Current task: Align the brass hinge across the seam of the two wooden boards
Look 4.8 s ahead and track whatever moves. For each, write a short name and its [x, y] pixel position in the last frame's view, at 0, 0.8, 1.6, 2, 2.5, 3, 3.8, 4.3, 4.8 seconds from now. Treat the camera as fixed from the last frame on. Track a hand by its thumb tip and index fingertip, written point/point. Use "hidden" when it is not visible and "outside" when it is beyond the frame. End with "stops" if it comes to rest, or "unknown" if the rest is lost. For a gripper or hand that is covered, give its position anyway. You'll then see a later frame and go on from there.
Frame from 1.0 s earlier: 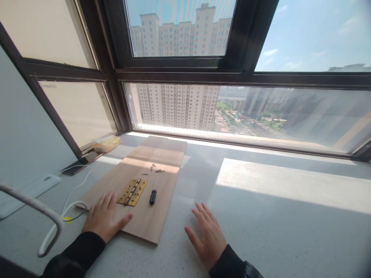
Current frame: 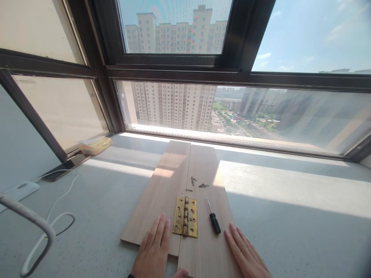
brass hinge: [185, 216] [194, 204] [197, 198] [197, 198] [195, 196] [194, 194] [195, 196] [193, 194] [196, 195]
light wooden board: [164, 195] [173, 187] [176, 183] stops
light wooden board: [208, 205] [214, 197] [214, 190] stops
left hand: [178, 266]/[170, 222] [185, 242]/[181, 209] [180, 187]/[178, 186] [182, 189]/[182, 177] [187, 195]/[186, 178] [191, 195]/[186, 177] [192, 197]/[189, 181] [189, 186]/[185, 178] [191, 180]/[189, 175]
right hand: [226, 273]/[227, 233] [230, 259]/[231, 216] [235, 212]/[234, 201] [208, 201]/[210, 191] [200, 197]/[206, 188] [209, 182]/[206, 183] [201, 187]/[208, 183] [207, 183]/[205, 186] [207, 183]/[206, 185]

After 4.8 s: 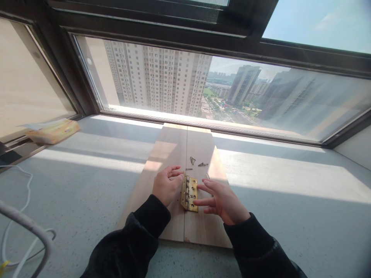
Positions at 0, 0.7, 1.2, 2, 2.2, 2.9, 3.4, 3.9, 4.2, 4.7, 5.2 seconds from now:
brass hinge: [190, 193] [190, 193] [190, 195] [199, 190] [198, 188] [196, 188] [178, 206] [165, 216] [163, 217] [162, 222] [180, 198]
left hand: [183, 175]/[180, 168] [187, 171]/[186, 171] [188, 173]/[188, 173] [199, 184]/[200, 171] [201, 191]/[200, 162] [207, 187]/[204, 166] [193, 164]/[193, 165] [180, 163]/[175, 175] [176, 160]/[172, 167] [173, 157]/[172, 161] [182, 167]/[180, 166]
right hand: [204, 179]/[201, 180] [203, 181]/[203, 179] [202, 181]/[203, 179] [209, 181]/[209, 184] [208, 182]/[208, 184] [202, 194]/[201, 191] [192, 204]/[193, 199] [161, 240]/[165, 204] [162, 232]/[157, 206] [162, 227]/[161, 211] [188, 202]/[186, 183]

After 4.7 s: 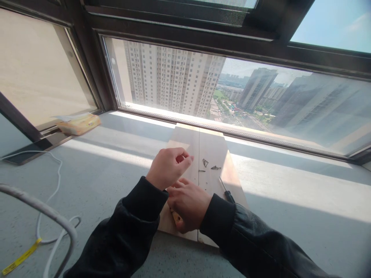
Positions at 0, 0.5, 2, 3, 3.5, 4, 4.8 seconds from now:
brass hinge: [177, 219] [198, 198] [199, 198] [206, 192] [205, 192] [204, 189] [204, 189]
left hand: [193, 158]/[191, 162] [203, 168]/[200, 167] [206, 183]/[205, 184] [211, 181]/[191, 183] [213, 187]/[195, 190] [212, 184]/[202, 170] [211, 183]/[205, 174]
right hand: [177, 225]/[176, 209] [206, 204]/[205, 185] [209, 200]/[214, 205] [213, 192]/[218, 200] [211, 191]/[215, 197] [210, 190]/[213, 193] [212, 187]/[215, 190]

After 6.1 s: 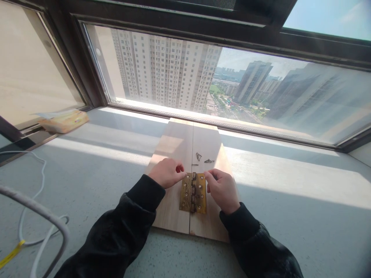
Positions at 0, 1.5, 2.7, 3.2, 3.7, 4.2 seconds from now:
left hand: [189, 172]/[183, 174] [187, 202]/[175, 197] [194, 209]/[183, 198] [191, 206]/[180, 199] [191, 204]/[180, 199] [192, 199]/[182, 195]
right hand: [205, 170]/[204, 180] [206, 204]/[205, 192] [201, 175]/[195, 170] [200, 176]/[193, 170] [201, 175]/[194, 170] [201, 172]/[199, 165]

